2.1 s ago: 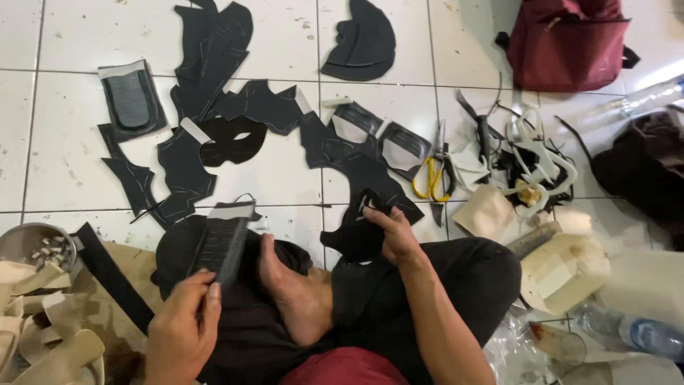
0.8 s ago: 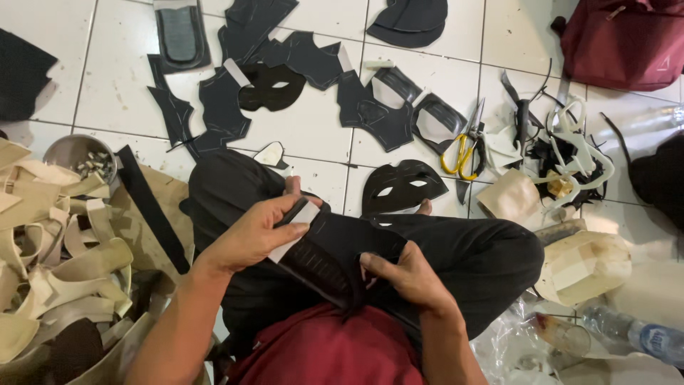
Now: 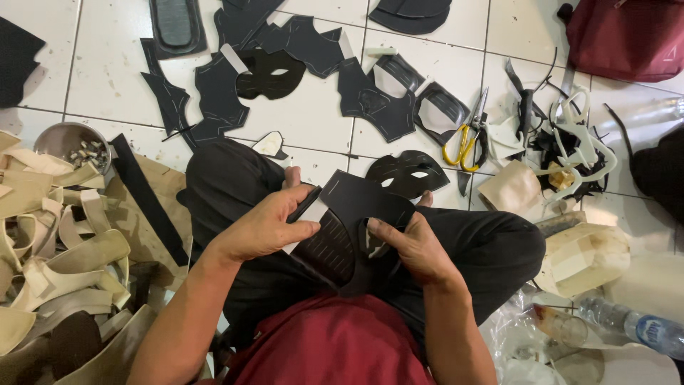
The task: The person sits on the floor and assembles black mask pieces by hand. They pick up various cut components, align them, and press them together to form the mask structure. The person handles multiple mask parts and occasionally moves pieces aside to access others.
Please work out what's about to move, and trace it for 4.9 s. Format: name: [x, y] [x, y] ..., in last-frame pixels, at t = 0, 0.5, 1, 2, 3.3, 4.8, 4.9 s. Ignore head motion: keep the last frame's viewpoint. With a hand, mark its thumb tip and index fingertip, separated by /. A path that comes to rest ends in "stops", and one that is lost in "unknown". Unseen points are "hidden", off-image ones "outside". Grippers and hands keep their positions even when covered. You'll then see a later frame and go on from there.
ribbed black pad with grey strip: [323, 246] [324, 250] [325, 253] [309, 212] [315, 231] [322, 253] [322, 251]
black foam panel with emblem: [366, 225] [366, 227] [369, 232] [343, 183] [353, 193] [365, 233] [366, 231]
left hand: [318, 231]/[331, 203] [320, 223]/[326, 207] [329, 195]/[325, 209] [274, 160]/[276, 177] [279, 173]/[281, 191] [323, 193]/[325, 202] [323, 193]/[325, 202]
right hand: [371, 222]/[369, 222] [371, 225]/[368, 222] [373, 226]/[374, 230] [409, 215]/[387, 202] [386, 243]/[387, 225] [359, 234]/[368, 204] [358, 235]/[367, 207]

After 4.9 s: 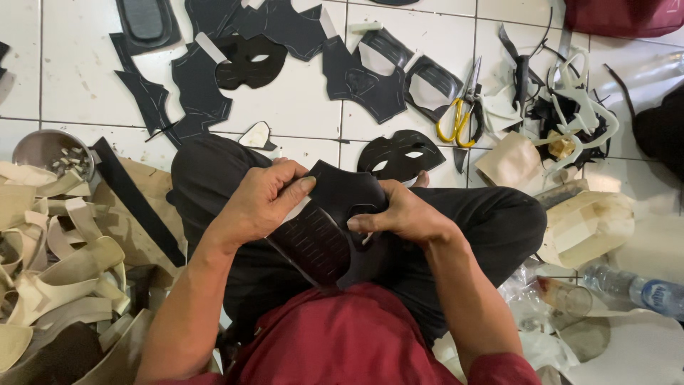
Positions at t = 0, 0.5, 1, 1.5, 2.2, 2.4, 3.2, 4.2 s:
left hand: [309, 183]/[312, 191] [310, 177]/[307, 191] [322, 194]/[301, 196] [315, 195]/[303, 195] [316, 188]/[301, 194] [314, 189]/[301, 195] [291, 163]/[299, 196] [327, 205]/[316, 202]
right hand: [352, 222]/[360, 192] [349, 223]/[356, 206] [347, 224]/[354, 210] [347, 222]/[346, 199] [348, 220]/[349, 203] [348, 221]/[351, 202] [344, 217]/[353, 206] [343, 228]/[345, 209]

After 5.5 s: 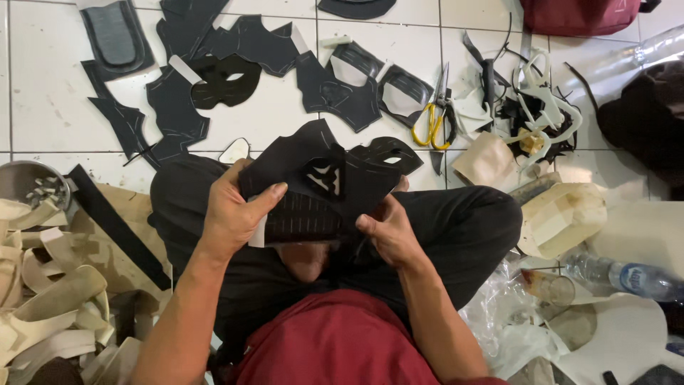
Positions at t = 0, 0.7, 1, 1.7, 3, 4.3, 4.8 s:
ribbed black pad with grey strip: [299, 219] [302, 227] [301, 232] [300, 238] [302, 239] [307, 235] [307, 237]
black foam panel with emblem: [324, 174] [327, 176] [326, 181] [325, 190] [322, 187] [331, 180] [336, 180]
left hand: [285, 191]/[274, 178] [287, 198]/[277, 186] [287, 198]/[275, 188] [289, 201]/[277, 193] [285, 203]/[272, 194] [289, 202]/[276, 193] [293, 198]/[280, 192]
right hand: [348, 218]/[356, 186] [347, 200]/[353, 183] [343, 210]/[349, 194] [353, 218]/[363, 222] [354, 216]/[395, 180] [348, 206]/[349, 193] [348, 201]/[350, 191]

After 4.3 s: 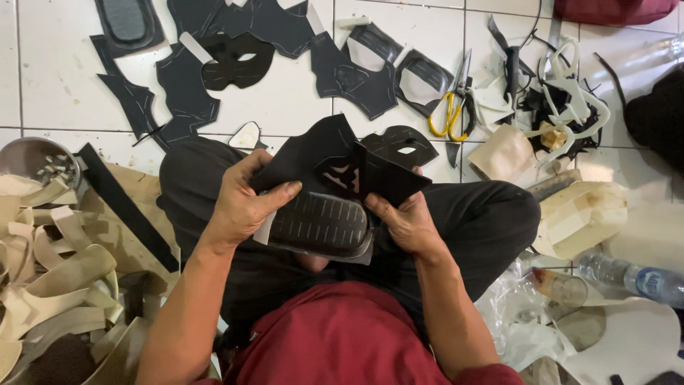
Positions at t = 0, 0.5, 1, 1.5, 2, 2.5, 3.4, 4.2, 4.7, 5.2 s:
ribbed black pad with grey strip: [317, 225] [320, 225] [306, 257] [303, 255] [309, 260] [338, 220] [344, 190] [261, 115] [118, 17] [132, 28]
black foam panel with emblem: [342, 168] [347, 169] [344, 216] [387, 167] [394, 90] [384, 90] stops
left hand: [300, 190]/[287, 180] [305, 186]/[291, 179] [303, 218]/[301, 195] [286, 213]/[294, 215] [304, 214]/[305, 220] [321, 196]/[322, 179] [315, 197]/[320, 201] [222, 110]/[234, 116] [94, 23]/[51, 29] [264, 121]/[258, 113]
right hand: [361, 197]/[362, 183] [361, 191]/[364, 180] [374, 236]/[364, 215] [408, 182]/[408, 158] [435, 114]/[456, 101] [353, 214]/[351, 206] [366, 196]/[363, 202] [365, 188]/[350, 196] [366, 181]/[352, 180] [389, 155]/[380, 150]

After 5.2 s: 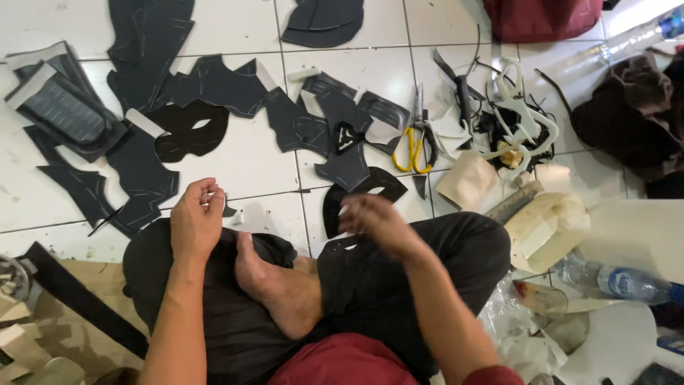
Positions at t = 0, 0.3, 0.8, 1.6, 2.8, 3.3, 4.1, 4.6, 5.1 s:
black foam panel with emblem: [343, 138] [343, 138] [344, 145] [338, 231] [239, 135] stops
small black emblem with white back: [206, 204] [206, 204] [206, 204] [206, 204] [206, 204] [215, 203] [341, 208] [345, 197] [346, 197]
black foam panel with chalk outline: [298, 126] [298, 126] [298, 126] [298, 126] [298, 126] [298, 126] [298, 126] [298, 126] [313, 128]
left hand: [220, 192]/[213, 184] [221, 185]/[217, 179] [230, 187]/[224, 182] [330, 242]/[321, 239] [195, 183]/[180, 171] [223, 215]/[204, 188] [333, 213]/[339, 197] [297, 143]/[274, 120] [294, 142]/[272, 121]
right hand: [353, 208]/[344, 202] [356, 167]/[374, 155] [350, 165]/[357, 162] [336, 247]/[338, 234] [334, 214]/[328, 221] [323, 222]/[323, 219] [344, 202]/[337, 201] [345, 202]/[351, 191] [347, 197]/[347, 186]

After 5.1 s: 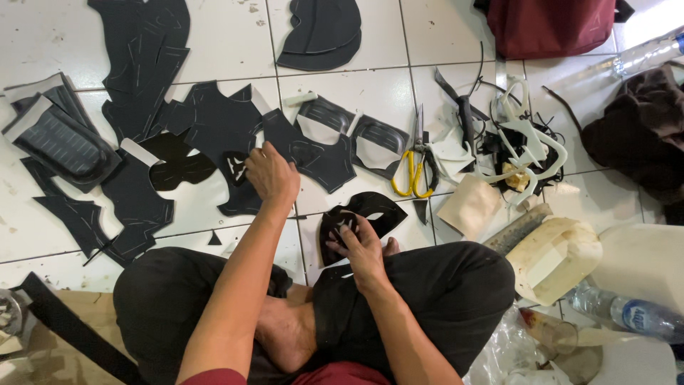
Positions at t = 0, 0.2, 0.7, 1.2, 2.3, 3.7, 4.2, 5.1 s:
small black emblem with white back: [340, 227] [333, 226] [336, 229] [309, 231] [317, 229] [286, 220] stops
black foam panel with chalk outline: [308, 153] [308, 156] [299, 185] [288, 192] [294, 207] [283, 214] stops
left hand: [290, 167]/[267, 145] [287, 167]/[256, 142] [295, 210]/[285, 214] [264, 210]/[256, 212] [262, 234]/[255, 235] [266, 227]/[258, 214] stops
right hand: [341, 226]/[342, 213] [334, 229]/[344, 217] [338, 229]/[340, 213] [317, 220]/[326, 206] [326, 223]/[331, 214] [300, 216]/[302, 202] stops

